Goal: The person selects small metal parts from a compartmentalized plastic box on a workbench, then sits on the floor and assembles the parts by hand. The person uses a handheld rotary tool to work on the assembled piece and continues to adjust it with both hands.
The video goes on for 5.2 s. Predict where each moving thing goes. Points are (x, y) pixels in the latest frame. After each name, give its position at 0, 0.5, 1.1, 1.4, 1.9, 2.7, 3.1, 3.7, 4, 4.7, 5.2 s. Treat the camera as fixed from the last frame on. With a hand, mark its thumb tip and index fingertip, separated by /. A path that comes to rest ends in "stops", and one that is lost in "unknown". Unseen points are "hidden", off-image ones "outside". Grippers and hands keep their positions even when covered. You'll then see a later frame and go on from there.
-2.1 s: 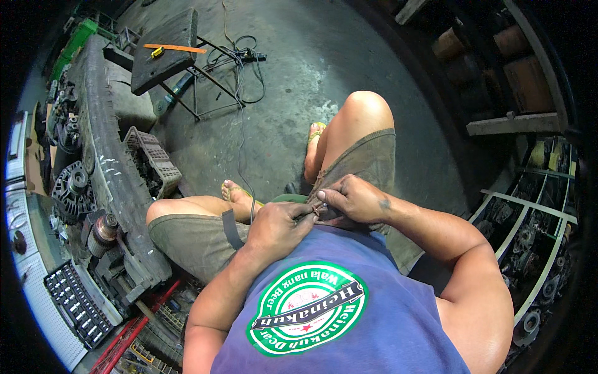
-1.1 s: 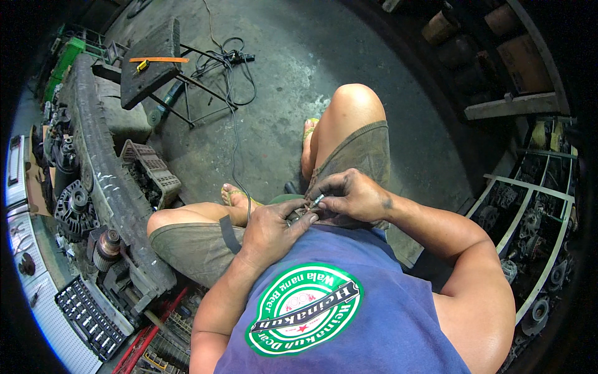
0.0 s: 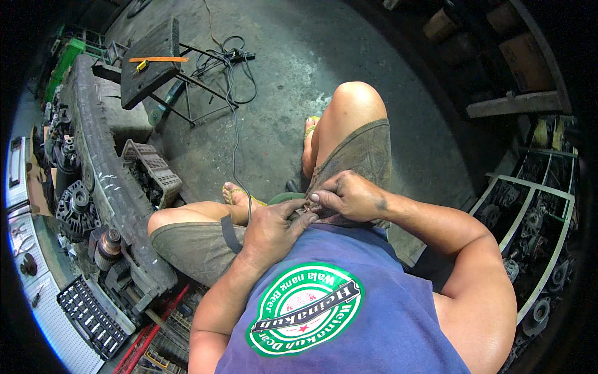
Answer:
grey and orange rotary tool: (295, 216) (295, 217) (294, 216) (294, 215) (296, 214) (294, 215) (295, 214) (276, 212) (231, 231) (218, 218) (219, 217)
small metal wrench: hidden hidden (317, 199) (317, 198) (317, 200) hidden hidden (309, 181) (313, 170) (297, 179) (292, 183)
left hand: (313, 217)/(305, 202) (313, 218)/(304, 200) (310, 215)/(303, 202) (312, 217)/(303, 201) (311, 217)/(305, 203) (312, 217)/(305, 202) (313, 216)/(305, 201) (289, 218)/(282, 190) (241, 189)/(235, 167) (200, 166)/(196, 146) (191, 163)/(200, 154)
right hand: (311, 197)/(319, 202) (316, 199)/(314, 197) (318, 202)/(312, 194) (319, 204)/(311, 194) (318, 204)/(313, 197) (310, 199)/(318, 200) (309, 198)/(317, 200) (314, 175)/(318, 183) (315, 162)/(312, 178) (298, 167)/(297, 185) (293, 167)/(297, 189)

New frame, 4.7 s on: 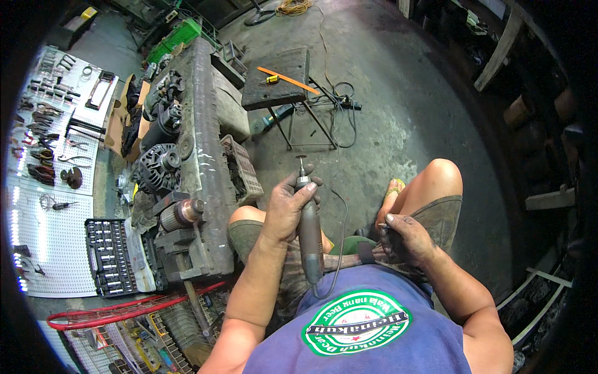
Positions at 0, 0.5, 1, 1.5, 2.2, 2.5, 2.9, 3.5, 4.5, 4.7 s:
grey and orange rotary tool: (309, 232) (306, 232) (305, 232) (319, 225) (326, 219) (326, 213) (330, 223) (331, 221) stops
left hand: (314, 185)/(312, 167) (302, 179)/(309, 176) (302, 181)/(311, 178) (320, 202)/(314, 175) (315, 220)/(320, 190) (305, 199)/(314, 184) (317, 205)/(324, 188) (329, 210)/(332, 202) (333, 215)/(335, 201) (334, 215)/(335, 201)
right hand: (387, 215)/(379, 230) (382, 214)/(379, 232) (383, 217)/(379, 231) (368, 224)/(361, 220) (331, 253)/(339, 236) (329, 247)/(348, 223) (329, 236)/(334, 232) (331, 244)/(338, 234) stops

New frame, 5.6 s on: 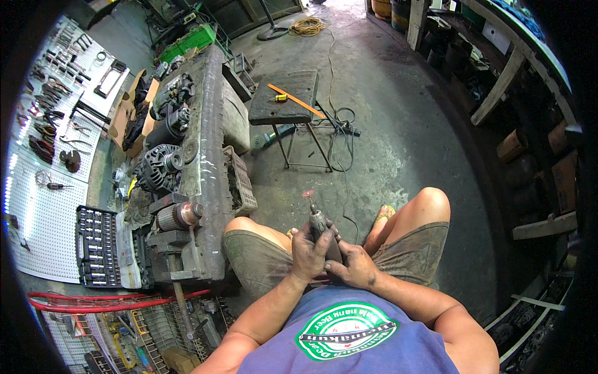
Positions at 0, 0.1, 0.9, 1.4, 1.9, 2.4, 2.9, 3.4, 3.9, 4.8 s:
grey and orange rotary tool: (328, 241) (328, 241) (328, 240) (328, 240) (315, 245) (345, 280) (325, 271) stops
small metal wrench: hidden hidden hidden hidden hidden (401, 264) (409, 274) (408, 277) (409, 276) (402, 277)
left hand: (330, 232)/(330, 225) (330, 231)/(329, 225) (328, 229)/(330, 220) (328, 229)/(330, 220) (326, 239)/(321, 214) (359, 285)/(358, 274) (388, 281)/(389, 275) (389, 283)/(391, 277) stops
right hand: (324, 266)/(329, 252) (324, 266)/(329, 252) (324, 263)/(332, 254) (326, 262)/(330, 251) (316, 282)/(321, 266) (402, 257)/(397, 252) (410, 277)/(409, 270) (407, 280)/(405, 274) stops

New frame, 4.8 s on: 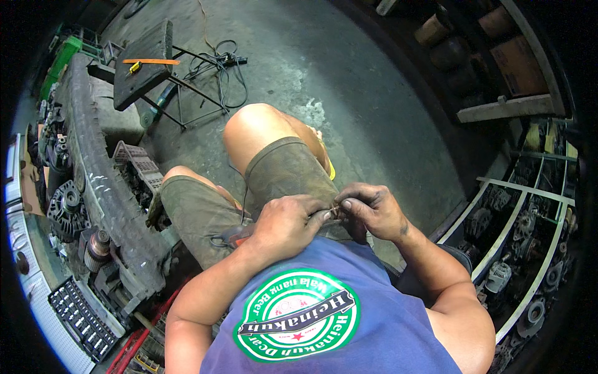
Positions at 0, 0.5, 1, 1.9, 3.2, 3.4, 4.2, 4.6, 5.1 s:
grey and orange rotary tool: (245, 234) (234, 230) (224, 226) (237, 223) (224, 227) stops
small metal wrench: (338, 207) (347, 190) (323, 181) (322, 187) (317, 188) (313, 190) (321, 188) stops
left hand: (327, 217)/(322, 210) (320, 187)/(318, 187) (311, 192)/(299, 190) (301, 193)/(297, 191) (306, 195)/(308, 189) stops
right hand: (343, 210)/(339, 203) (344, 179)/(334, 163) (324, 175)/(322, 184) (323, 187)/(317, 183) (326, 190)/(321, 186) (319, 191)/(318, 186) (329, 184)/(322, 180) (329, 187)/(323, 182) (326, 189)/(320, 180)

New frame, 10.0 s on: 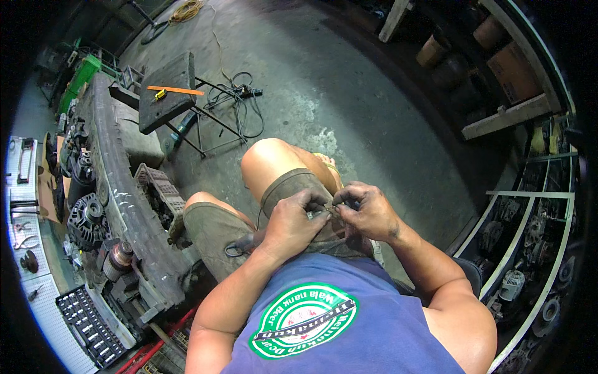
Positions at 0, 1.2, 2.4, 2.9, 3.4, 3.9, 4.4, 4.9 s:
grey and orange rotary tool: (254, 239) (257, 237) (256, 237) (260, 239) (265, 233) (266, 234) (270, 233) (262, 238)
left hand: (328, 214)/(322, 201) (330, 212)/(326, 199) (330, 213)/(323, 200) (333, 211)/(324, 197) (338, 205)/(334, 197) (337, 205)/(334, 198) (340, 207)/(335, 199) (337, 211)/(334, 201)
right hand: (337, 208)/(334, 203) (341, 204)/(338, 203) (341, 206)/(338, 205) (346, 205)/(344, 203) (352, 197)/(350, 194) (352, 198)/(349, 196) (354, 198)/(353, 199) (346, 203)/(341, 206)

